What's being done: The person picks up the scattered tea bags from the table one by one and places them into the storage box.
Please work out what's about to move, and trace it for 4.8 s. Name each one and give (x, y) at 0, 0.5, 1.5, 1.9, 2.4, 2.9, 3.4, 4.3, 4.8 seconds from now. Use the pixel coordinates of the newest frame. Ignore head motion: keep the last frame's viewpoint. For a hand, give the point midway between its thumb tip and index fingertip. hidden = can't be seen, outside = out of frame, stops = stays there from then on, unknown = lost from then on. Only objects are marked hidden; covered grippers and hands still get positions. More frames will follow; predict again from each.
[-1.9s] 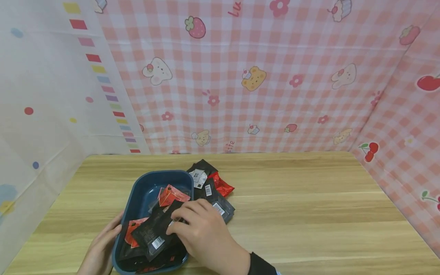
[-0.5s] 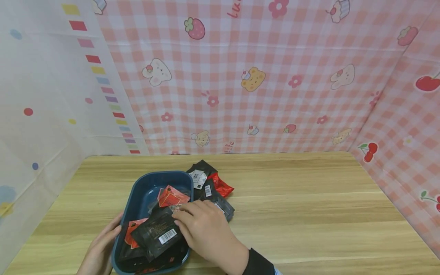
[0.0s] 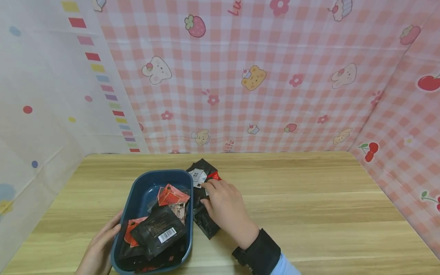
black tea bag with small barcode: (199, 196) (201, 195) (202, 197) (201, 197) (205, 191) (203, 182) (170, 202) (151, 224) (160, 205)
right hand: (201, 190) (202, 193) (203, 197) (203, 197) (206, 187) (206, 178) (177, 196) (153, 229) (164, 216)

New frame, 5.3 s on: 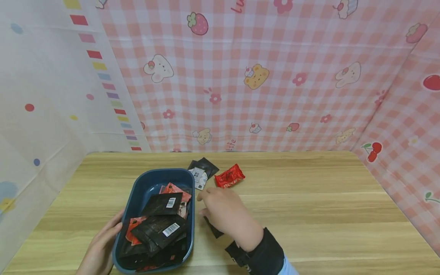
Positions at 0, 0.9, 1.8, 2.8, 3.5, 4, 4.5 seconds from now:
black tea bag with orange-red label: (215, 228) (217, 218) (216, 212) (172, 204) (147, 228) (148, 226) (146, 224)
right hand: (199, 204) (220, 211) (221, 203) (183, 199) (158, 226) (162, 218) (185, 203)

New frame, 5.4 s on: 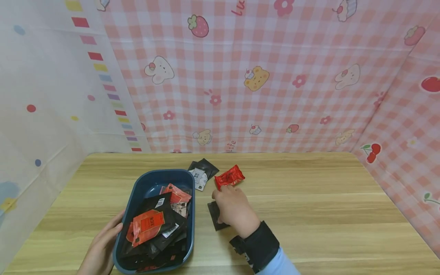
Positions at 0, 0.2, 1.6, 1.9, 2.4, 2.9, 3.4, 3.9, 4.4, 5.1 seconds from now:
black tea bag with beige illustrated label: (218, 215) (218, 215) (210, 198) (197, 195) (165, 223) (156, 223) (155, 201) stops
shiny red tea packet: (229, 177) (229, 177) (229, 177) (229, 177) (229, 177) (229, 177) (229, 177) (229, 177) (226, 180) (223, 185)
right hand: (216, 207) (218, 210) (212, 190) (203, 188) (174, 212) (163, 222) (187, 196) (217, 182) (221, 184) (224, 187)

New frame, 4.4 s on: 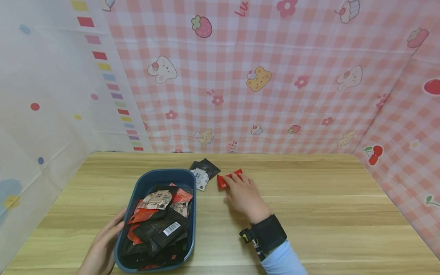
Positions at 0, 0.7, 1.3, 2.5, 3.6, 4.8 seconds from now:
shiny red tea packet: (229, 179) (225, 184) (209, 180) (166, 215) (182, 191) (182, 191)
black tea bag with white label: (199, 177) (199, 177) (199, 177) (199, 177) (197, 176) (200, 162)
right hand: (223, 184) (226, 187) (211, 181) (170, 216) (197, 167) (207, 163)

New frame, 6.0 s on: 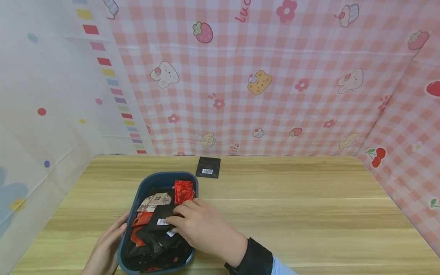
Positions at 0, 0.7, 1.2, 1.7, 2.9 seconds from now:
right hand: (171, 220) (191, 171) (207, 166) (208, 170) unknown

